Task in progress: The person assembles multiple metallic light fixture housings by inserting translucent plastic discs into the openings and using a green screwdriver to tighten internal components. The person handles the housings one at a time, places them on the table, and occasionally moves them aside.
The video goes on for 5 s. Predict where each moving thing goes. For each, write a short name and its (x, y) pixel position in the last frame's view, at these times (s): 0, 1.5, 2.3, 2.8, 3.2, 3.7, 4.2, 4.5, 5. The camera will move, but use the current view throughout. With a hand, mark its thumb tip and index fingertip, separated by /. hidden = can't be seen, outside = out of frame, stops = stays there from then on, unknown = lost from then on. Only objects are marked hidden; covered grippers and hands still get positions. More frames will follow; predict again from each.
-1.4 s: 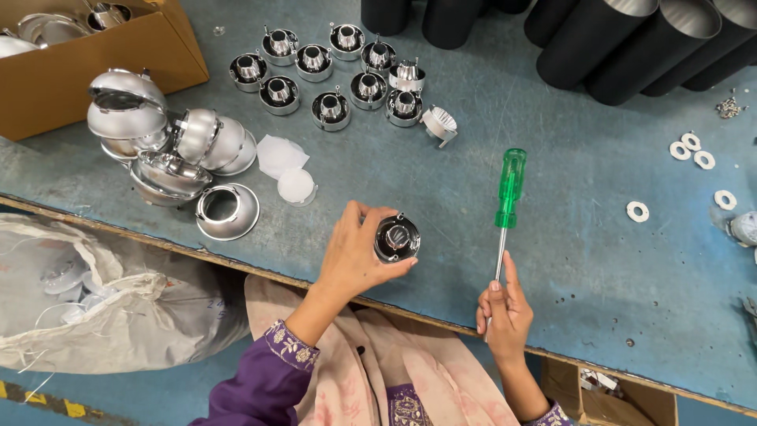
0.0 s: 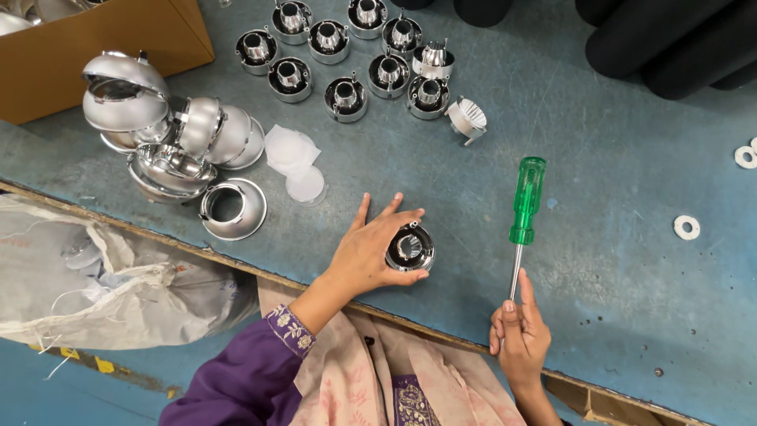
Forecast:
green-handled screwdriver: (520, 239) (485, 289) (483, 234) (517, 255) (522, 325) (522, 349) (499, 298) (494, 298) (539, 219)
silver housing with reflector insert: (409, 248) (404, 253) (413, 246) (407, 251) (445, 254) (446, 254) (443, 252) (446, 253) (111, 24)
left hand: (422, 277)/(415, 216) (397, 277)/(408, 198) (427, 274)/(405, 212) (402, 283)/(405, 200) (448, 290)/(451, 227) (452, 290)/(453, 227) (451, 289)/(452, 226) (454, 288)/(455, 223) (114, 58)/(70, 19)
right hand: (507, 304)/(519, 271) (496, 361)/(501, 326) (528, 309)/(513, 264) (546, 335)/(548, 293) (535, 391)/(542, 364) (530, 396)/(534, 376) (547, 380)/(541, 343) (538, 368)/(530, 340) (528, 286)/(542, 254)

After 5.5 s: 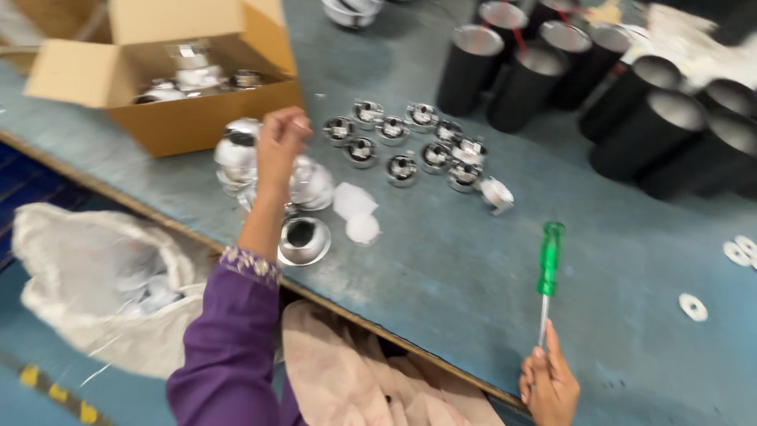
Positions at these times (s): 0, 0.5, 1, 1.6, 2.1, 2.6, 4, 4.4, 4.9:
silver dome housing: (303, 239) (303, 239) (302, 242) (437, 292) (445, 291) stops
translucent plastic disc: (363, 228) (363, 228) (363, 228) (363, 228) (363, 228) (365, 230) (448, 346) (445, 337) (464, 330)
translucent plastic disc: hidden hidden hidden hidden hidden (365, 233) (448, 346) (444, 339) (448, 337)
left hand: (305, 124)/(302, 115) (389, 182)/(378, 157) (307, 266)/(301, 244) (424, 317)/(429, 301) (413, 283)/(417, 256) (367, 249)/(374, 217) (429, 336)/(452, 329) (439, 340)/(447, 330) (442, 341)/(442, 330)
right hand: (537, 354)/(546, 325) (542, 357)/(556, 330) (541, 354)/(551, 327) (543, 351)/(554, 323) (542, 351)/(552, 323) (540, 348)/(549, 322) (445, 372)/(450, 323) (463, 356)/(463, 326) (486, 335)/(482, 331)

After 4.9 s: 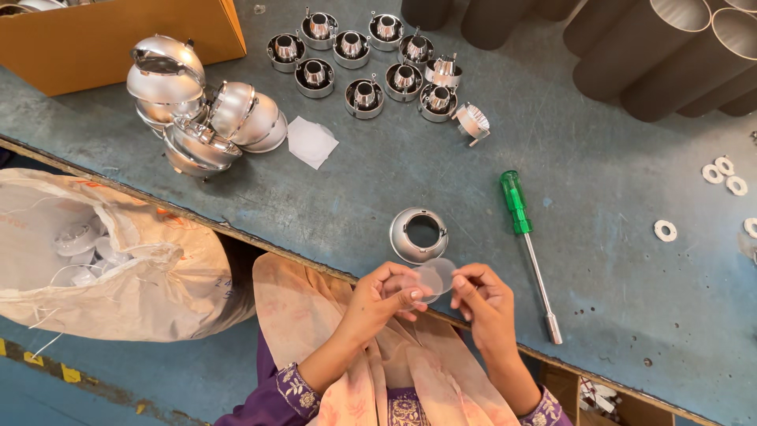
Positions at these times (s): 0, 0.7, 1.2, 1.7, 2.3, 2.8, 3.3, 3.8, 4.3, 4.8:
translucent plastic disc: (438, 276) (435, 192) (428, 223) (424, 229) (424, 235) stops
translucent plastic disc: (421, 284) (380, 220) (380, 213) stops
left hand: (415, 289)/(414, 277) (377, 225)/(377, 216) (377, 218)/(377, 209) stops
right hand: (461, 279)/(457, 275) (458, 198)/(457, 190) (432, 206)/(427, 198) (424, 210)/(424, 206) (428, 210)/(424, 207) (418, 275)/(426, 206) (416, 269)/(426, 210) (417, 268)/(424, 214) (413, 257)/(422, 208) (429, 249)/(424, 206)

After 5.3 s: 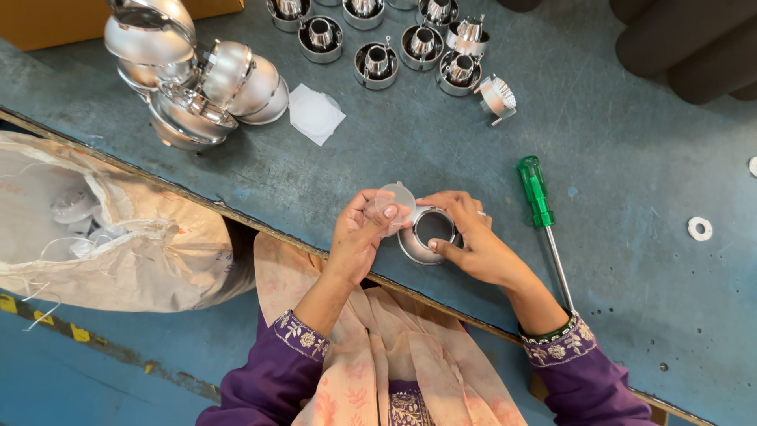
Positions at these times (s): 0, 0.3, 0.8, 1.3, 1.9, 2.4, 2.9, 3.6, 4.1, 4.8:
translucent plastic disc: (394, 205) (401, 208) (472, 199) (472, 192) (471, 194) (473, 190) (479, 186) (476, 183) (476, 183) (572, 151)
silver dome housing: (188, 125) (188, 125) (188, 125) (188, 125) (226, 153) (322, 175) stops
silver dome housing: (196, 115) (196, 115) (196, 115) (196, 115) (230, 139) (328, 149) (392, 156) (376, 132) stops
silver dome housing: (267, 95) (267, 95) (267, 95) (267, 95) (267, 95) (267, 95) (267, 95) (254, 89) (251, 72) (463, 117)
silver dome housing: (252, 85) (252, 85) (252, 85) (252, 85) (252, 85) (252, 85) (252, 85) (242, 77) (240, 62) (462, 147)
silver dome housing: (227, 73) (227, 73) (227, 73) (227, 73) (227, 73) (227, 73) (227, 73) (222, 64) (220, 53) (461, 125)
left hand: (389, 210)/(390, 199) (398, 213)/(398, 201) (316, 192)/(321, 177) (156, 165)/(146, 110) (210, 170)/(200, 130) (304, 145)/(308, 135) (398, 129)/(383, 104) (241, 121)/(184, 23) (246, 106)/(188, 12) (446, 164)/(479, 92)
right hand: (433, 248)/(424, 206) (442, 226)/(444, 188) (480, 201)/(474, 198) (482, 197)/(475, 194) (480, 196)/(474, 194) (484, 193)/(478, 189) (488, 187)/(481, 183) (486, 187)/(479, 182) (486, 186)/(479, 182) (583, 156)/(574, 156)

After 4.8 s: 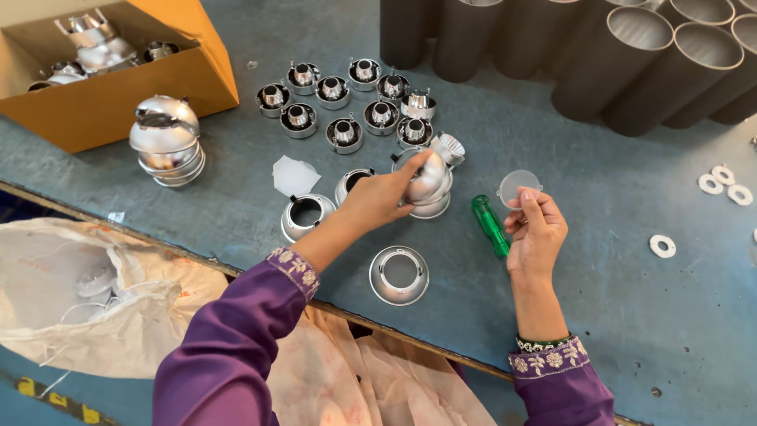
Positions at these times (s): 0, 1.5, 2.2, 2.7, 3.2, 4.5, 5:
translucent plastic disc: (519, 189) (500, 195) (502, 195) (496, 200) (491, 200) stops
silver dome housing: (429, 195) (451, 219) stops
silver dome housing: (425, 178) (432, 201) (389, 212) stops
silver dome housing: hidden hidden hidden hidden (180, 148) (328, 224) (339, 227)
silver dome housing: hidden hidden hidden hidden (175, 141) (323, 219) (236, 204)
silver dome housing: (163, 124) (163, 124) (163, 124) (174, 123) (170, 133) (321, 213) (231, 198)
left hand: (415, 210)/(430, 149) (414, 230)/(431, 186) (257, 162)/(243, 135) (176, 149)/(188, 79) (160, 158)/(148, 117) (320, 251)/(310, 213) (243, 227)/(213, 191)
right hand: (529, 193)/(522, 194) (509, 197)/(501, 197) (512, 199)/(505, 199) (504, 201)/(498, 201) (499, 201)/(493, 201) stops

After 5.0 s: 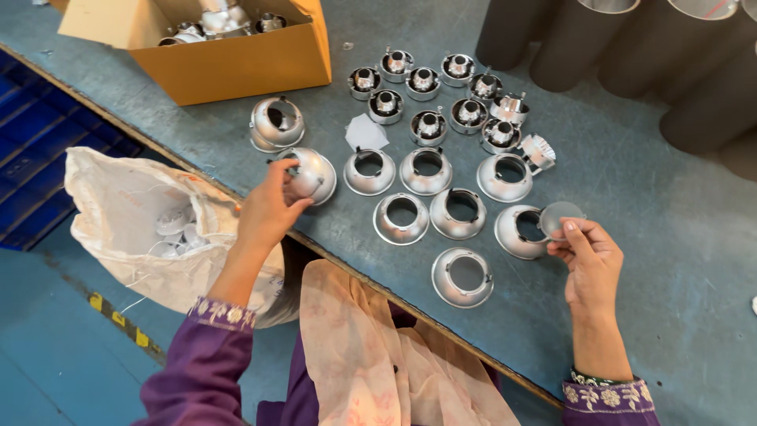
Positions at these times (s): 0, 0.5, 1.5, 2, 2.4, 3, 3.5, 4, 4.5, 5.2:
translucent plastic disc: (562, 221) (558, 222) (554, 223) (556, 223) (553, 220) (529, 227) (520, 220) (414, 202) (414, 208) (412, 209)
silver dome housing: (304, 173) (328, 217) (341, 215) stops
silver dome housing: (277, 121) (277, 121) (271, 122) (239, 142) (272, 159) (265, 159) stops
left hand: (315, 202)/(296, 163) (326, 244)/(327, 209) (271, 150)/(269, 135) (252, 172)/(238, 154) (280, 170)/(267, 146) (296, 217)/(317, 211) (288, 223)/(288, 216) (311, 180)/(312, 177) (420, 243)/(387, 199) (422, 232)/(395, 190)
right hand: (571, 223)/(563, 221) (567, 227)/(561, 224) (564, 225)/(557, 223) (565, 225)/(557, 223) (564, 223)/(556, 221) (538, 230)/(538, 218) (525, 230)/(530, 215) (423, 202)/(421, 183) (424, 199)/(418, 183) (422, 200)/(414, 186)

